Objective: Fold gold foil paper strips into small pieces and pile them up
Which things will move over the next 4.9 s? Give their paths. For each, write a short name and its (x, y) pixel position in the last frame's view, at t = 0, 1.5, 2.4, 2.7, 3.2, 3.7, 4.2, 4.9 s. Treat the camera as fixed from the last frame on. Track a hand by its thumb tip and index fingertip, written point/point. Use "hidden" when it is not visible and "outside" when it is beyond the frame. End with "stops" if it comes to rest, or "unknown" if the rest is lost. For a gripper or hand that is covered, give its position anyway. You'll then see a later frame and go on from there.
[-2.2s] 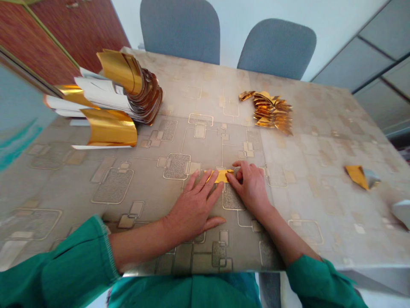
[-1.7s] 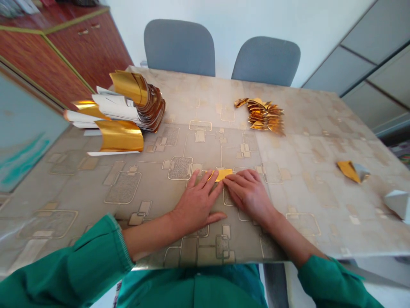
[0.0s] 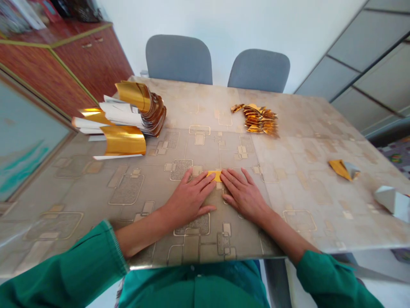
left hand: (216, 207)/(217, 184) (211, 179)/(211, 173) (216, 190)/(211, 180) (217, 193)/(213, 178) (205, 186)/(212, 182) (206, 183)/(211, 179) (210, 184)/(212, 178) (212, 183)/(210, 180)
right hand: (223, 194)/(219, 177) (222, 179)/(225, 176) (221, 179)/(219, 175) (227, 178)/(224, 180) (230, 181)/(221, 180) (223, 182)/(220, 181) (220, 179)/(219, 181) (222, 177)/(222, 173)

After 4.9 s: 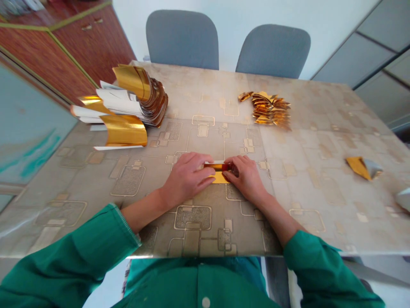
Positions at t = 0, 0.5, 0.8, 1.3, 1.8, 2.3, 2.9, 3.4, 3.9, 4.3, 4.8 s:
left hand: (214, 177)/(212, 174) (215, 181)/(212, 180) (214, 182)/(210, 179) (212, 180)/(209, 178) (208, 175)/(206, 175) (207, 174)/(204, 175) (208, 172)/(202, 169) (218, 193)/(221, 178) (216, 198)/(218, 180) (216, 198)/(219, 176) (212, 195)/(215, 177)
right hand: (225, 171)/(225, 167) (230, 167)/(232, 163) (222, 185)/(224, 179) (225, 176)/(224, 179) (225, 173)/(228, 177) (227, 171)/(230, 176) (226, 170)/(230, 173) (226, 169)/(229, 173) (230, 167)/(227, 169) (221, 190)/(220, 173) (227, 188)/(223, 173)

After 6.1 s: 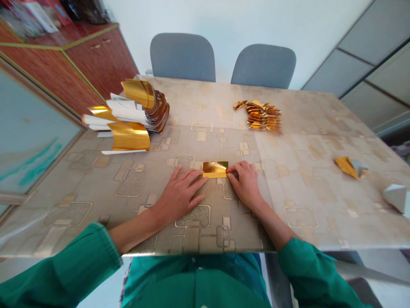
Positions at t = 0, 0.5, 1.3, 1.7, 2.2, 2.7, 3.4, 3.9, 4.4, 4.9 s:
gold foil paper with white backing: (215, 169) (216, 169) (216, 168) (218, 172) (217, 173) (217, 177) (217, 180) (217, 180) (222, 182) (220, 185)
left hand: (204, 193)/(208, 179) (206, 187)/(210, 177) (207, 184)/(211, 171) (207, 188)/(212, 183) (205, 190)/(210, 185) (200, 188)/(203, 189) (210, 196)/(214, 180) (203, 188)/(207, 179) (213, 190)/(213, 184) (212, 187)/(211, 185)
right hand: (231, 174)/(228, 173) (229, 173)/(228, 173) (229, 168)/(228, 171) (221, 177)/(220, 174) (224, 178)/(219, 178) (233, 184)/(219, 183) (229, 187)/(217, 180) (237, 187)/(226, 183) (222, 174)/(224, 165) (223, 175)/(223, 178)

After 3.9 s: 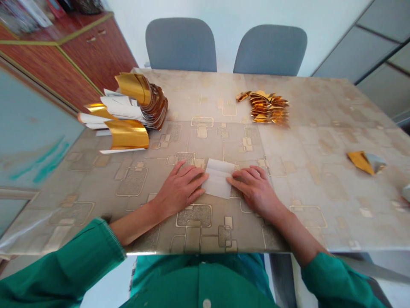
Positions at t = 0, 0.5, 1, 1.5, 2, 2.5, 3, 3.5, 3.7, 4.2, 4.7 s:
gold foil paper with white backing: (218, 178) (224, 180) (222, 183) (222, 186) (223, 186) (223, 186) (224, 186) (227, 184) (226, 183) (226, 178) (221, 177)
left hand: (203, 187)/(207, 177) (214, 189)/(214, 182) (213, 186)/(212, 183) (213, 185)/(217, 174) (211, 187)/(220, 180) (207, 188)/(218, 185) (208, 191)/(220, 185) (222, 206)/(223, 184) (214, 206)/(221, 189) (217, 209)/(222, 189) (217, 191)/(221, 188)
right hand: (239, 185)/(228, 181) (224, 171)/(225, 162) (224, 172)/(224, 175) (218, 188)/(222, 182) (230, 175)/(231, 177) (236, 177)/(231, 178) (232, 178)/(232, 180) (232, 172)/(227, 171) (233, 173)/(226, 170) (234, 168)/(228, 166) (227, 178)/(220, 182)

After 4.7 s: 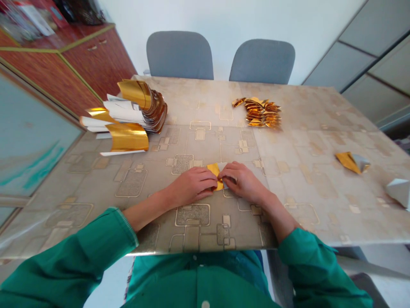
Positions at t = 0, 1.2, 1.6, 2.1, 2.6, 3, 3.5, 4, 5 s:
gold foil paper with white backing: (218, 177) (220, 176) (221, 175) (220, 175) (220, 175) (220, 175) (219, 174) (219, 174) (208, 179)
left hand: (215, 191)/(218, 188) (219, 181)/(215, 182) (220, 180)/(214, 180) (220, 178)/(214, 178) (221, 178)/(214, 178) (218, 178)/(212, 176) (217, 188)/(221, 185) (215, 183)/(214, 184) (202, 194)/(208, 192)
right hand: (224, 178)/(217, 182) (222, 187)/(224, 187) (223, 184)/(227, 189) (224, 185)/(227, 188) (223, 185)/(223, 184) (222, 186)/(222, 183) (225, 185)/(223, 182) (227, 191)/(223, 183) (209, 185)/(209, 187)

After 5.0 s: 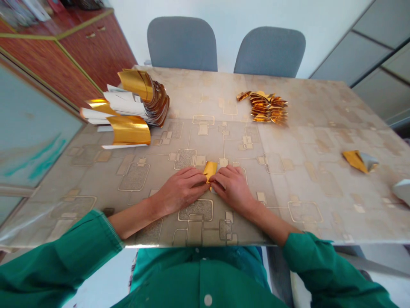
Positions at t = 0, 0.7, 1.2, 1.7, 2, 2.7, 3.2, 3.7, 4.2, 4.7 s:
left hand: (205, 190)/(211, 188) (196, 182)/(206, 180) (196, 181)/(205, 179) (196, 181)/(205, 178) (203, 189)/(211, 188) (208, 185)/(209, 186) (208, 190)/(213, 189) (207, 197)/(215, 190) (208, 196)/(215, 189) (208, 193)/(214, 189)
right hand: (212, 180)/(212, 183) (209, 184)/(211, 182) (211, 187)/(207, 183) (215, 195)/(210, 192) (216, 192)/(210, 190) (221, 185)/(219, 187) (218, 181)/(221, 183) (219, 180)/(221, 182) (221, 178)/(223, 179) (217, 181)/(220, 179)

